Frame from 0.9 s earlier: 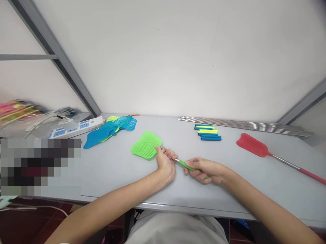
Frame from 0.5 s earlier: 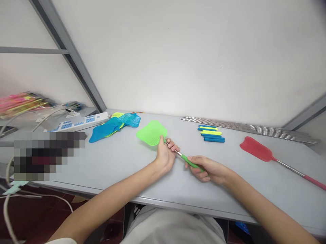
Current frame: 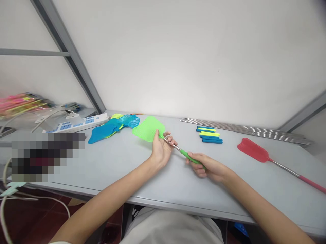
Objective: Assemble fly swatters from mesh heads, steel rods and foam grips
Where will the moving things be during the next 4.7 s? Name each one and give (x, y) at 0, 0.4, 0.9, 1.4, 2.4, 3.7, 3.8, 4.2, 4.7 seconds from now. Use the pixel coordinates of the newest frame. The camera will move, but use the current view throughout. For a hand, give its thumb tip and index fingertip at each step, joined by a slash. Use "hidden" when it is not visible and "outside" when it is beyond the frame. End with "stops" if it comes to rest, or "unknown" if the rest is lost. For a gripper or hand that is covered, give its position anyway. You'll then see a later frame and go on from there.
green fly swatter: (162, 136) (163, 132) (163, 131) (163, 130) (177, 124) (173, 128) stops
left hand: (158, 130)/(169, 134) (159, 125)/(171, 126) (160, 123)/(166, 131) (162, 123)/(166, 135) (178, 120)/(178, 130) (174, 123)/(175, 136) (174, 123)/(175, 137) (173, 122)/(175, 136) (175, 124)/(174, 137)
right hand: (192, 154)/(189, 164) (190, 155)/(195, 166) (186, 157)/(191, 172) (187, 158)/(192, 174) (194, 155)/(197, 171) (191, 159)/(197, 174) (191, 160)/(196, 175) (189, 161)/(194, 176) (188, 161)/(193, 176)

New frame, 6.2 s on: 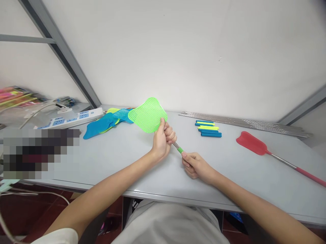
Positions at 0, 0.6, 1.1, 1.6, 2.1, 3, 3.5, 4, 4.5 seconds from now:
green fly swatter: (164, 125) (163, 126) (163, 125) (163, 125) (163, 127) (178, 116) (202, 119) (199, 120) (201, 122)
left hand: (162, 117)/(167, 129) (161, 117)/(166, 129) (161, 117)/(165, 130) (161, 118)/(166, 130) (162, 119)/(167, 129) (176, 97)/(184, 107) (211, 105)/(203, 120) (209, 107)/(199, 118) (210, 109)/(196, 122)
right hand: (185, 153)/(189, 165) (184, 153)/(190, 164) (183, 153)/(190, 164) (183, 153)/(190, 165) (186, 151)/(187, 164) (183, 154)/(178, 152) (172, 147)/(177, 152) (170, 151)/(178, 153) (170, 152)/(178, 155)

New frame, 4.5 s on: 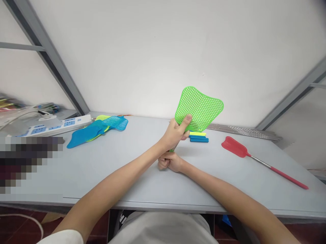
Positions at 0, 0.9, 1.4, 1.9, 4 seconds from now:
green fly swatter: (187, 129) (184, 128) (182, 128) (159, 123) (268, 144)
left hand: (193, 117)/(183, 129) (189, 116)/(183, 128) (186, 116)/(183, 128) (157, 114)/(162, 116) (178, 151)/(174, 159)
right hand: (160, 158)/(168, 160) (158, 158)/(168, 161) (157, 155)/(165, 160) (165, 148)/(167, 152) (284, 163)/(285, 162)

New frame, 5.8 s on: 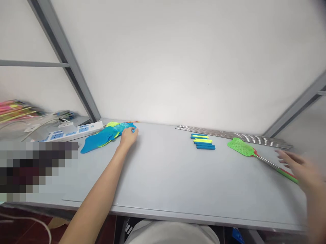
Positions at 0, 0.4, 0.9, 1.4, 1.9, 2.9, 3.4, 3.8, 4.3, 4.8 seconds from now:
thin steel rod: hidden hidden hidden (224, 137) (225, 137) (223, 133) (224, 133) (227, 134) (218, 133) (212, 133)
left hand: (138, 129)/(136, 130) (146, 129)/(147, 131) (171, 146)/(173, 147) (176, 150)/(177, 147) (177, 151)/(177, 149) (177, 151)/(177, 149) (177, 150)/(177, 149) (176, 150)/(177, 148) (173, 143)/(175, 145) (161, 132)/(165, 134)

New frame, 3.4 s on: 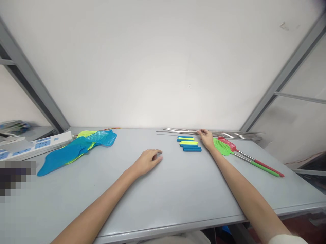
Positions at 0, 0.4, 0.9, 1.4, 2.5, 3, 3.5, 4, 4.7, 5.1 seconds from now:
thin steel rod: (208, 133) (210, 133) (202, 134) (196, 135) (210, 127) (208, 132) (200, 136) (197, 134) (206, 135) (212, 136)
left hand: (162, 157)/(164, 154) (162, 157)/(164, 154) (158, 149)/(161, 150) (144, 139)/(149, 140) (144, 140)/(148, 142) (145, 140)/(150, 141) (140, 137)/(145, 137) (137, 134)/(143, 135) (144, 137)/(147, 143) (154, 142)/(160, 145)
right hand: (199, 131)/(198, 132) (198, 132)/(197, 132) (194, 133)/(192, 132) (187, 135)/(184, 135) (207, 127)/(211, 123) (216, 128)/(234, 128) (224, 132)/(231, 132) (220, 130)/(220, 128) (214, 124)/(213, 127) (208, 126)/(208, 132)

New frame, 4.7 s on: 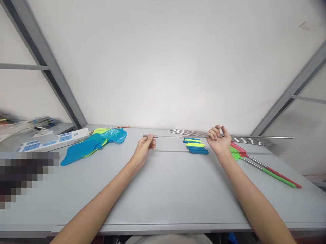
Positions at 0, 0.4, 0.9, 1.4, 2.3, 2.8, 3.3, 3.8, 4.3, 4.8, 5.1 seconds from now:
thin steel rod: (214, 137) (220, 138) (217, 139) (220, 137) (211, 145) (215, 141) (213, 145) stops
left hand: (153, 136)/(156, 142) (162, 141)/(168, 145) (169, 147)/(170, 151) (169, 156)/(165, 163) (168, 159)/(165, 166) (169, 159)/(165, 167) (170, 162)/(166, 169) stops
right hand: (223, 127)/(221, 129) (217, 128)/(216, 134) (218, 128)/(220, 136) (215, 129)/(217, 137) (203, 138)/(206, 145) (206, 135)/(208, 142) (205, 138)/(207, 146) (203, 139)/(206, 146) (202, 140)/(205, 147) (201, 141)/(204, 148) (200, 142)/(204, 148)

